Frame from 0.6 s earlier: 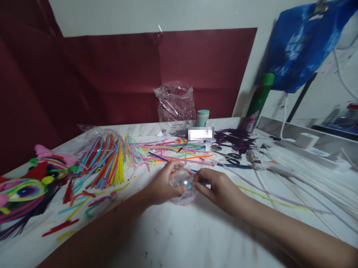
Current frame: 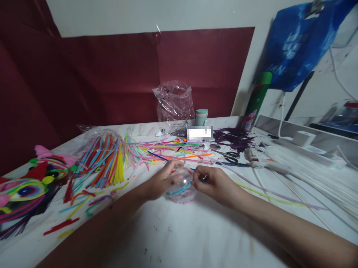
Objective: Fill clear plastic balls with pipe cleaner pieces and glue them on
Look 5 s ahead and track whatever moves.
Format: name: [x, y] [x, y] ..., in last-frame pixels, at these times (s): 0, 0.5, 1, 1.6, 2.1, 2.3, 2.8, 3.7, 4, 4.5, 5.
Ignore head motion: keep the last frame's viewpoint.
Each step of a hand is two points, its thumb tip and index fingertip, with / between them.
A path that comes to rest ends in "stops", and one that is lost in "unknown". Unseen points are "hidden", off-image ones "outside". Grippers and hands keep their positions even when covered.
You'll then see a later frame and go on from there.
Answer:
clear plastic ball: [181, 185] [180, 184] [180, 183] [179, 184] [179, 185] [179, 185] [176, 183] [172, 178] [173, 177] [180, 180] [180, 180]
light blue pipe cleaner: [182, 188] [188, 181] [187, 181] [187, 182] [180, 186] [180, 184] [182, 176] [176, 163] [171, 161] [185, 173] [186, 175]
left hand: [184, 177]/[184, 166] [186, 184]/[183, 166] [186, 185]/[183, 166] [186, 183]/[184, 166] [183, 171]/[184, 167] [181, 172]/[183, 165] [176, 181]/[178, 165] [169, 168]/[169, 160] [168, 165]/[169, 159] [182, 178]/[178, 162] [184, 180]/[180, 163]
right hand: [197, 185]/[196, 186] [197, 182]/[196, 183] [194, 182]/[196, 186] [191, 183]/[195, 186] [191, 184]/[196, 187] [191, 183]/[195, 186] [193, 175]/[196, 179] [207, 153]/[205, 152] [187, 176]/[189, 170] [193, 173]/[191, 172] [193, 176]/[195, 179]

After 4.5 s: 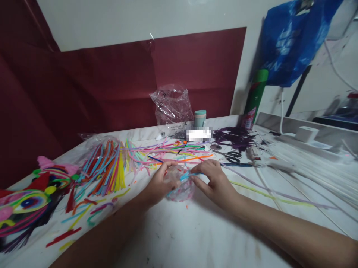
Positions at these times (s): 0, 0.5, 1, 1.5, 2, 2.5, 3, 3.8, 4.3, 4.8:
left hand: [181, 182]/[177, 166] [183, 184]/[179, 167] [181, 180]/[179, 168] [177, 175]/[181, 166] [178, 187]/[180, 164] [183, 187]/[183, 166] [183, 186]/[181, 168] [183, 184]/[180, 168] [182, 185]/[179, 169] [180, 187]/[180, 170]
right hand: [192, 177]/[191, 175] [193, 179]/[195, 183] [190, 181]/[193, 185] [191, 178]/[195, 184] [193, 175]/[194, 179] [194, 178]/[193, 182] [192, 184]/[189, 187] [192, 181]/[193, 186] stops

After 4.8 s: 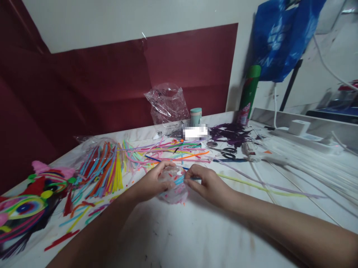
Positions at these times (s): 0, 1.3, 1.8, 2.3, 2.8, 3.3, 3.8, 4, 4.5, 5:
left hand: [175, 186]/[176, 168] [172, 186]/[173, 170] [176, 187]/[174, 171] [172, 184]/[171, 165] [175, 187]/[173, 167] [174, 183]/[170, 166] [176, 186]/[173, 166] [176, 184]/[172, 167] [176, 185]/[172, 167] [170, 180]/[168, 166]
right hand: [187, 180]/[188, 183] [186, 183]/[185, 187] [185, 185]/[185, 188] [187, 180]/[188, 187] [188, 183]/[186, 188] [189, 180]/[187, 186] [189, 184]/[187, 189] [188, 184]/[187, 187] [188, 182]/[187, 188] [200, 152]/[199, 155]

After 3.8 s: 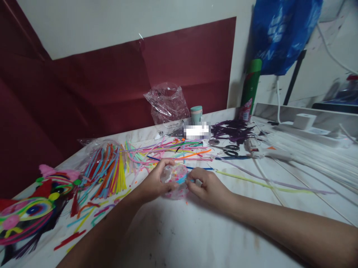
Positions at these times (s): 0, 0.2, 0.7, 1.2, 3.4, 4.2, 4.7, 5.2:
clear plastic ball: [175, 181] [175, 182] [175, 182] [171, 182] [165, 171] [169, 173] stops
light blue pipe cleaner: [182, 180] [183, 179] [182, 179] [177, 176] [154, 173] [169, 170] [172, 172] [172, 173]
white hot glue gun: [253, 147] [253, 147] [253, 147] [253, 147] [201, 164] [204, 178] [204, 182] [205, 185]
left hand: [178, 185]/[174, 166] [178, 183]/[173, 166] [178, 184]/[174, 167] [171, 180]/[170, 165] [158, 164]/[157, 157] [166, 175]/[163, 158] [168, 178]/[166, 160] [168, 180]/[165, 161]
right hand: [191, 183]/[189, 188] [189, 183]/[188, 186] [189, 181]/[189, 187] [200, 151]/[199, 153] [201, 177]/[194, 175] [209, 190]/[205, 196] [210, 195]/[201, 196] [214, 195]/[212, 203]

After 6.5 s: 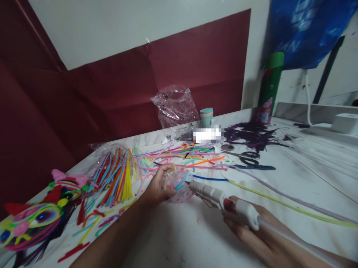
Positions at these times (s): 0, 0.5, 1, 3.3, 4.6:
clear plastic ball: [178, 185] [178, 185] [178, 185] [179, 186] [183, 193]
light blue pipe cleaner: [181, 184] [181, 184] [180, 185] [181, 182] [191, 194]
white hot glue gun: hidden [223, 204] [224, 202] [340, 169] [326, 165]
left hand: [176, 193]/[173, 169] [177, 193]/[174, 169] [177, 192]/[173, 169] [179, 187]/[174, 167] [187, 203]/[183, 175]

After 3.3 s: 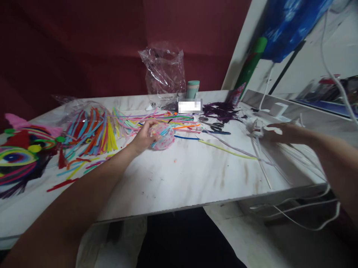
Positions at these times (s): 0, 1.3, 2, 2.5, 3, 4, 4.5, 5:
clear plastic ball: [162, 137] [165, 140] [164, 140] [166, 140] [168, 144] [172, 146] stops
light blue pipe cleaner: [163, 134] [171, 141] [171, 137] [172, 139] [173, 146] [176, 148] hidden hidden
white hot glue gun: [261, 130] [256, 121] [256, 121] [256, 121] [256, 121] hidden hidden hidden
left hand: [162, 136]/[158, 123] [167, 147]/[167, 128] [166, 142]/[164, 128] [163, 144]/[166, 127] [168, 154]/[171, 132] [175, 159]/[174, 135] [173, 155]/[173, 136] [172, 153]/[174, 138]
right hand: [269, 127]/[273, 126] [175, 141]/[177, 144] [173, 141]/[178, 143] [174, 138]/[181, 142] [193, 122]/[194, 132] [137, 118]/[136, 122] [130, 130]/[131, 129] [124, 130]/[125, 129]

